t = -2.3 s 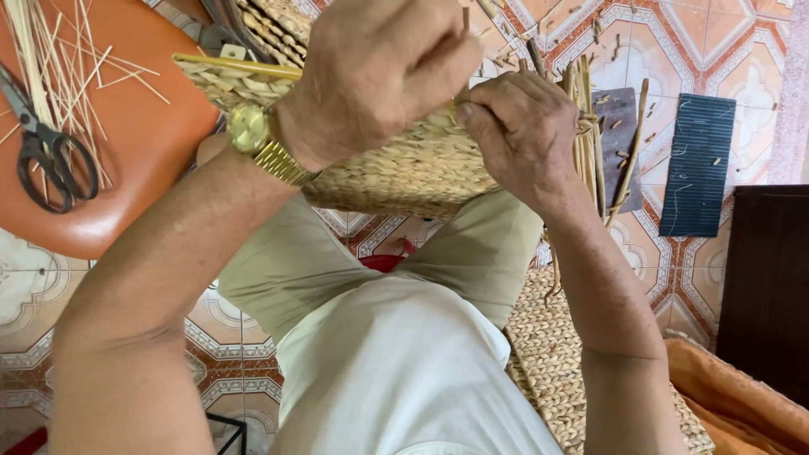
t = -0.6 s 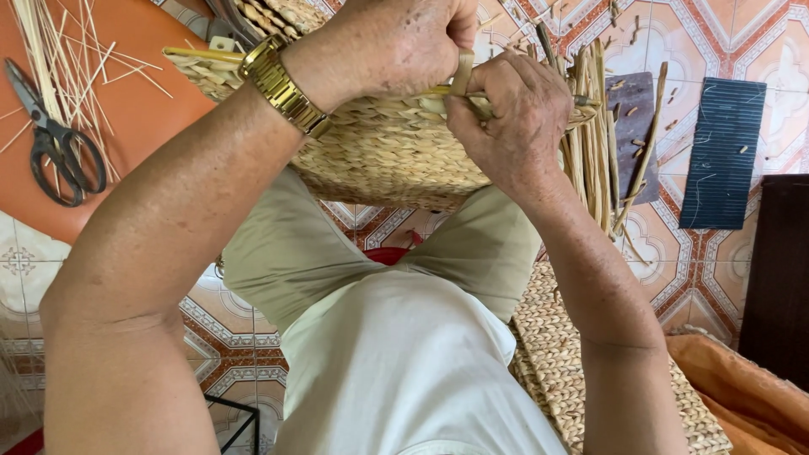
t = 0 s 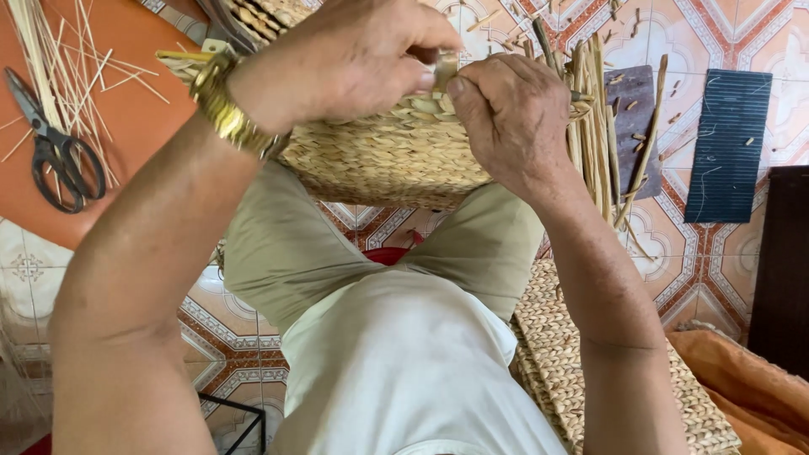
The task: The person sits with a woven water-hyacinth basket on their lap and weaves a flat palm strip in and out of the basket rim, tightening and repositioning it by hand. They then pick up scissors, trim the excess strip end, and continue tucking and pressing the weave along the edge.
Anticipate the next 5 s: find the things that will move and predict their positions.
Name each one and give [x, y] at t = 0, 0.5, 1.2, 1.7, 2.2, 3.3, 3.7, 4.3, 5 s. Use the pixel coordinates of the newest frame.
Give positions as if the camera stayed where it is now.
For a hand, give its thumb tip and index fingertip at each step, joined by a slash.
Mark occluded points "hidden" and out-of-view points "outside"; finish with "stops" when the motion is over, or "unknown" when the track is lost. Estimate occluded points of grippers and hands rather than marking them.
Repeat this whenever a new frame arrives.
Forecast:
woven water-hyacinth basket panel: [379, 145] [372, 141] [373, 136] [365, 126] [369, 149] [367, 139] stops
short pale weaving strip: [445, 73] [440, 80] [435, 120] [419, 126] [439, 67] [440, 80] [440, 78] stops
left hand: [423, 98]/[433, 81] [422, 105]/[434, 73] [426, 152]/[425, 168] [409, 174]/[406, 173] [446, 42]/[444, 28] [437, 78]/[443, 64] [432, 76]/[438, 66] [424, 83]/[426, 68] [423, 77]/[422, 73]
right hand: [454, 80]/[468, 90] [456, 75]/[468, 61] [454, 79]/[458, 64] [446, 94]/[450, 102] [431, 103]/[439, 101] [430, 98]/[450, 106] [428, 99]/[450, 106] [436, 93]/[447, 98] [432, 95]/[452, 83]

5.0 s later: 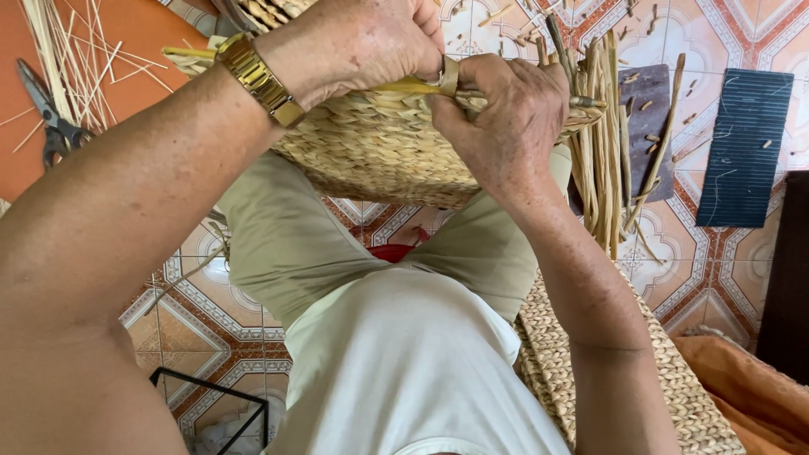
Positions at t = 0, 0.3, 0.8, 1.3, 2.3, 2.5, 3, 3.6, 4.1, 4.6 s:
woven water-hyacinth basket panel: [382, 136] [381, 139] [383, 142] [377, 142] [354, 133] [359, 133] [366, 135] [423, 139] [425, 128] [432, 126]
short pale weaving strip: [447, 76] [447, 81] [450, 84] [443, 94] [439, 106] [434, 118] [432, 124] [449, 133] [429, 124] [432, 115]
short greenish flat strip: hidden hidden hidden hidden hidden hidden hidden hidden [646, 114] [677, 121]
left hand: [435, 77]/[435, 72] [426, 80]/[425, 77] [435, 88]/[434, 84] [423, 102]/[421, 97] [433, 110]/[425, 118] [428, 137]/[420, 144] [425, 135]/[432, 147] [437, 153]/[426, 165] [414, 146]/[405, 165] [417, 136]/[407, 155]
right hand: [444, 94]/[465, 83] [444, 100]/[468, 61] [443, 95]/[465, 71] [437, 112]/[451, 89] [458, 83]/[458, 89] [458, 84]/[461, 85] [452, 100]/[448, 97] [653, 157]/[652, 150] [650, 153]/[643, 153] [671, 140]/[659, 143]

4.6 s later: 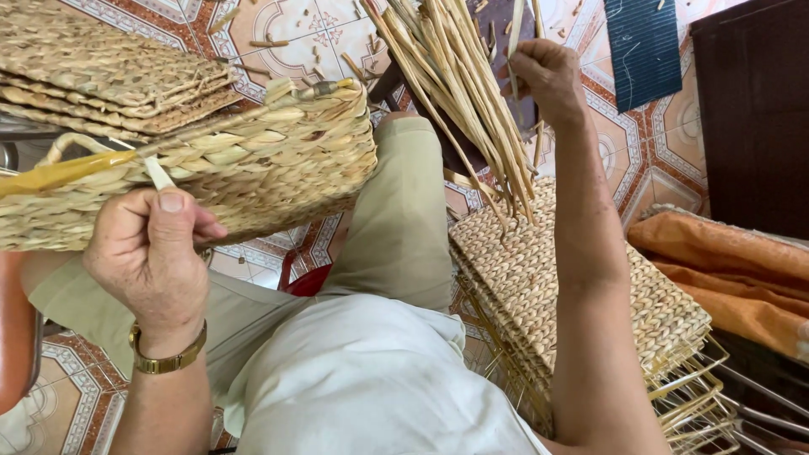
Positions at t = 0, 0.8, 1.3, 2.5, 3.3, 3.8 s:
woven water-hyacinth basket panel: [183, 177] [181, 172] [173, 180] [136, 255] [112, 256] [116, 259]
short pale weaving strip: [158, 173] [156, 173] [155, 172] [171, 184] stops
long flat pale palm strip: hidden [484, 75] [511, 61] [31, 234] [25, 249] [12, 238]
short greenish flat strip: [516, 32] [496, 52] stops
left hand: [171, 196]/[187, 215] [166, 196]/[185, 213] [165, 196]/[182, 211] [36, 250]/[29, 252] [15, 262]/[22, 255] outside
right hand: [517, 54]/[509, 62] [497, 83]/[493, 83] [525, 61]/[518, 56] [165, 71]/[158, 58] [159, 133]/[175, 138] [176, 132]/[181, 139]

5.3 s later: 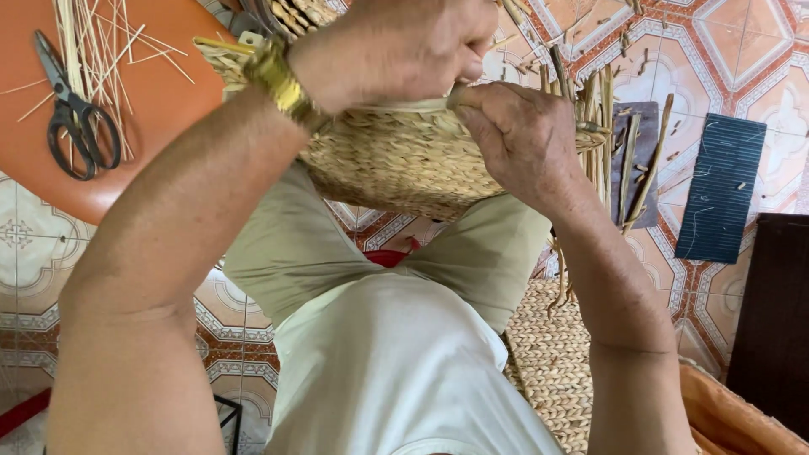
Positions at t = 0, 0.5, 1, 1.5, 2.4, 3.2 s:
woven water-hyacinth basket panel: [394, 149] [408, 154] [392, 139] [386, 140] [377, 145] [421, 144]
long flat pale palm strip: [398, 106] [238, 113] [313, 100] [313, 104] [324, 130] [313, 96]
left hand: [477, 53]/[460, 44] [470, 71]/[459, 69] [426, 145]/[444, 112] [430, 151]/[431, 117] [457, 140]/[448, 145] [417, 122]/[421, 106]
right hand: [459, 105]/[459, 107] [467, 95]/[465, 96] [461, 104]/[461, 100] [470, 134]/[456, 115] [480, 133]/[472, 123] [472, 120]/[478, 119]

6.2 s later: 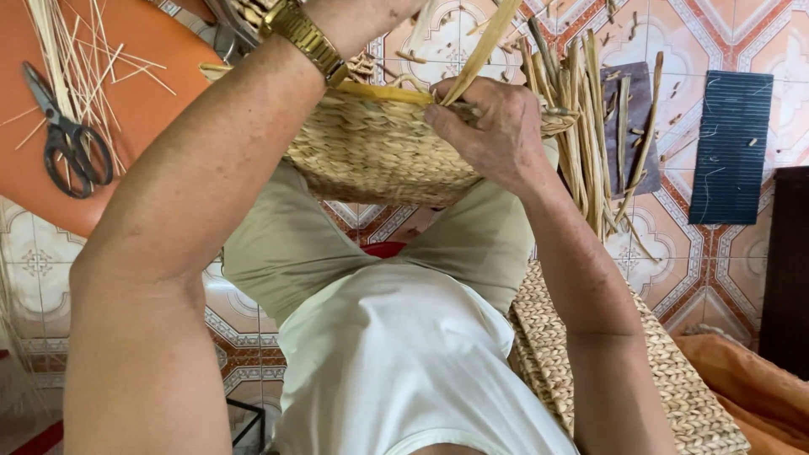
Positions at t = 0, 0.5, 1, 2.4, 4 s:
long flat pale palm strip: [490, 38] [484, 47] [494, 52] [387, 274] [360, 263]
right hand: [430, 115]/[440, 92] [430, 116]/[437, 95] [428, 119]/[444, 97] [433, 94]/[452, 111] [436, 124]/[450, 109]

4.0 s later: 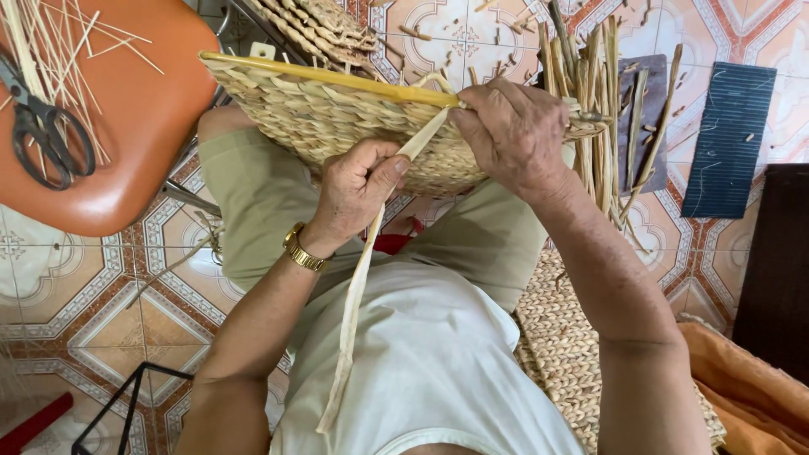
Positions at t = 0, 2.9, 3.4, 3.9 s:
long flat pale palm strip: [367, 253] [459, 23] [451, 25] [448, 28]
right hand: [452, 109]/[469, 95] [445, 94]/[452, 49] [433, 88]/outside [438, 99]/[426, 11]

